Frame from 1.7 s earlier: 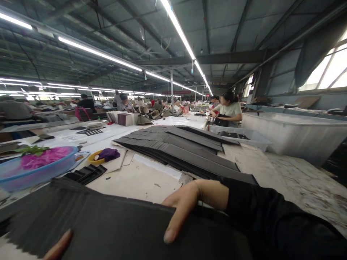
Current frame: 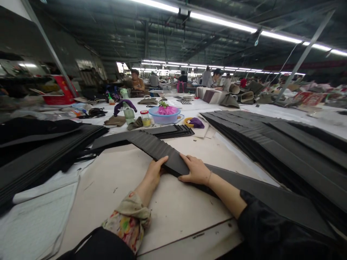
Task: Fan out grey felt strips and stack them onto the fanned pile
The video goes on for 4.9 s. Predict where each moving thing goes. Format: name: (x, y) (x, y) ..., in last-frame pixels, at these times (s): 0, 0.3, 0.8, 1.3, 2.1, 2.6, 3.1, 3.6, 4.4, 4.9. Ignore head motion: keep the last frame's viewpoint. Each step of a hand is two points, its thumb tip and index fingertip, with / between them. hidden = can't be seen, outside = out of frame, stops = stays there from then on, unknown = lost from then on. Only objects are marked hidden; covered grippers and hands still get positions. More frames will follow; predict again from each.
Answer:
bundle of grey felt strips: (198, 173) (198, 174) (200, 187) (198, 185) (198, 185) (203, 184) (185, 175) (295, 194) outside outside
left hand: (168, 157)/(165, 154) (164, 157)/(162, 155) (158, 177)/(158, 174) (136, 172)/(135, 167) (118, 166)/(123, 164) (171, 178)/(167, 172) (167, 177)/(166, 172) (241, 175)/(241, 170) outside outside/(343, 131)
right hand: (180, 179)/(181, 154) (180, 180)/(180, 156) (180, 198)/(177, 169) (178, 196)/(175, 170) (178, 196)/(175, 170) (180, 197)/(177, 166) (232, 186)/(228, 181) outside outside outside

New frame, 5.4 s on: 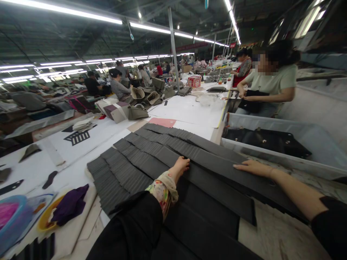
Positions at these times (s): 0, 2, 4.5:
bundle of grey felt strips: (225, 168) (158, 180) (158, 180)
bundle of grey felt strips: (22, 255) (22, 255) outside
right hand: (235, 166)/(240, 172) (140, 204)/(141, 188) unknown

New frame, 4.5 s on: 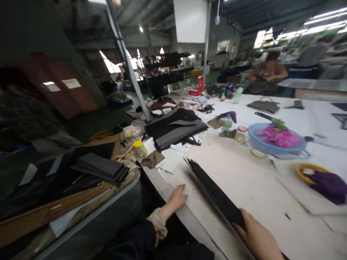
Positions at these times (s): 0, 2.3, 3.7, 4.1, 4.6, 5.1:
bundle of grey felt strips: (228, 208) (282, 231) (243, 208) stops
left hand: (186, 197)/(186, 186) (249, 182)/(257, 194) (223, 183)/(220, 183) (218, 182)/(220, 177) (218, 184)/(220, 178) (216, 181)/(216, 174)
right hand: (237, 223)/(236, 212) outside/(285, 243) (236, 222)/(246, 206) (236, 224)/(247, 208) (239, 228)/(249, 211) (238, 225)/(248, 209)

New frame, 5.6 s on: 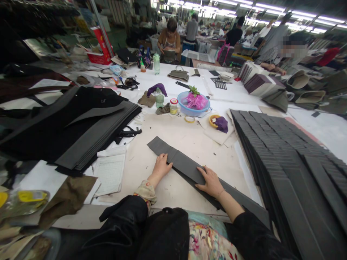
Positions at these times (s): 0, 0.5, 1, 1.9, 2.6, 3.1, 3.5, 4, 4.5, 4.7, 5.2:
bundle of grey felt strips: (200, 175) (200, 176) (201, 175) (202, 176) (203, 177) (203, 178) (203, 178) (204, 180) (205, 180) (205, 181) (201, 179)
left hand: (171, 163)/(168, 154) (172, 163)/(169, 155) (170, 159)/(167, 153) (170, 156)/(169, 157) (170, 155)/(167, 152) (169, 153)/(167, 153) (169, 152)/(169, 154) (172, 154)/(169, 155) (170, 152)/(166, 153) (167, 153)/(165, 155) (163, 151)/(162, 153)
right hand: (197, 185)/(198, 168) (201, 187)/(200, 170) (199, 188)/(201, 168) (202, 189)/(202, 169) (203, 190)/(204, 171) (203, 190)/(204, 171) (204, 191)/(204, 171) (206, 192)/(206, 173) (206, 192)/(206, 173) (206, 192)/(206, 173) (200, 188)/(201, 170)

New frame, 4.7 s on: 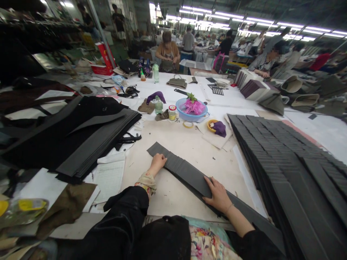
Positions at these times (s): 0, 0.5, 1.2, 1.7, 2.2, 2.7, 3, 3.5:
bundle of grey felt strips: (205, 186) (201, 184) stops
left hand: (166, 158)/(165, 160) (162, 156)/(161, 158) (152, 154)/(151, 152) (155, 149)/(154, 152) (157, 151)/(156, 153) (157, 151)/(153, 149) (155, 149)/(153, 150) (153, 148)/(152, 148)
right hand: (206, 197)/(206, 178) (200, 193)/(200, 174) stops

